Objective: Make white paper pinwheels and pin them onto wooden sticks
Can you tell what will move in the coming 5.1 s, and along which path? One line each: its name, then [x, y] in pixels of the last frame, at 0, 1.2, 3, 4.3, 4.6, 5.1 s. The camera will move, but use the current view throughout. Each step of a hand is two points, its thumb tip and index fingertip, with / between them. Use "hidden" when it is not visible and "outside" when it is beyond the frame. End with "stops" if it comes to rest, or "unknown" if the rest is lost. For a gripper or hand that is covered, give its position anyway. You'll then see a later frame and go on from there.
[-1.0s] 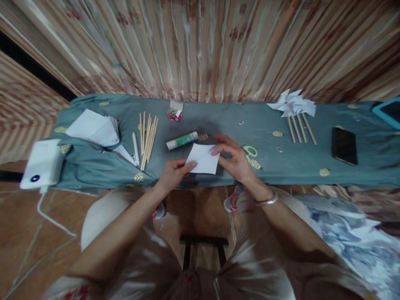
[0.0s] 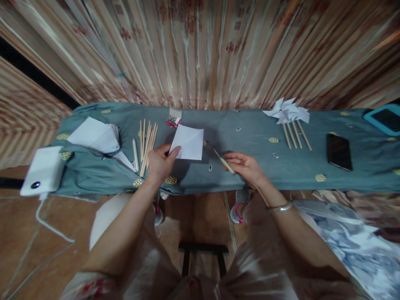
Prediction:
light green handled scissors: [222, 160] [207, 170] stops
right hand: [223, 165]/[223, 159] [209, 176]/[202, 173] stops

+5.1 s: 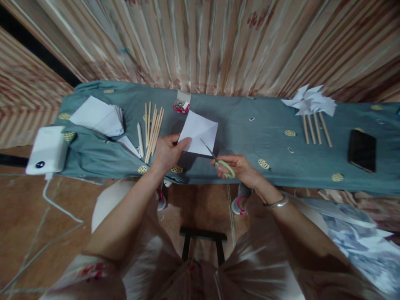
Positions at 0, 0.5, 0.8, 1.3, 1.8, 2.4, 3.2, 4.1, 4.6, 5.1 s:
white creased paper square: [199, 133] [194, 130] [210, 150] [211, 148] [204, 132] [189, 121] [195, 123] stops
light green handled scissors: [216, 160] [239, 153] [243, 139] [236, 141] [221, 141] [219, 157] [211, 163] stops
left hand: [191, 140]/[187, 149] [189, 137]/[185, 143] [202, 154]/[198, 159] [203, 144]/[199, 152] [216, 147]/[210, 146] [197, 132]/[191, 132] [203, 135]/[197, 137] [203, 136]/[198, 136] [202, 139]/[199, 138] [202, 140]/[198, 139]
right hand: [216, 168]/[212, 166] [240, 154]/[230, 156] [235, 144]/[233, 141] [226, 153]/[229, 144] [211, 151]/[216, 141] [210, 162]/[210, 160] [204, 168]/[203, 168] stops

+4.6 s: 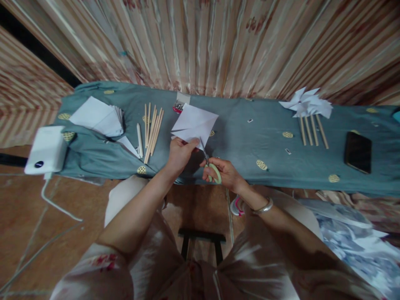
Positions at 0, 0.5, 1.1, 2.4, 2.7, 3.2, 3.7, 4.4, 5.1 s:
white creased paper square: [195, 126] [196, 126] [198, 128] [200, 130] [199, 130] [199, 130] [199, 131] [189, 122] [209, 139]
light green handled scissors: [209, 163] [209, 162] [210, 161] [210, 160] [210, 160] [209, 160] [209, 160] [216, 163] [241, 137]
left hand: [201, 140]/[198, 139] [201, 141]/[197, 140] [203, 143]/[199, 142] [205, 144]/[200, 144] [205, 145]/[200, 144] [205, 144]/[200, 143] [205, 144]/[201, 144] [194, 138]/[192, 136] [204, 153]/[203, 154]
right hand: [201, 171]/[203, 170] [202, 170]/[203, 169] [203, 169]/[203, 167] [203, 166]/[204, 167] [204, 165]/[205, 169] [203, 165]/[205, 169] [203, 166]/[204, 169] [212, 168]/[211, 171] [230, 141]/[231, 140]

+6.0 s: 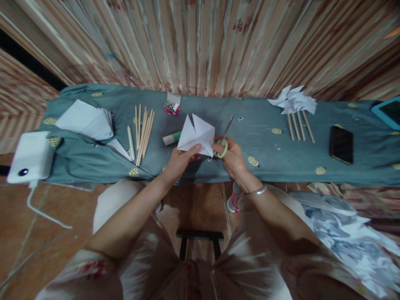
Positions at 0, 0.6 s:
white creased paper square: [197, 137] [180, 128]
light green handled scissors: [224, 140] [209, 163]
left hand: [202, 145]/[200, 143] [179, 132]/[179, 129]
right hand: [210, 144]/[216, 140] [207, 166]/[203, 169]

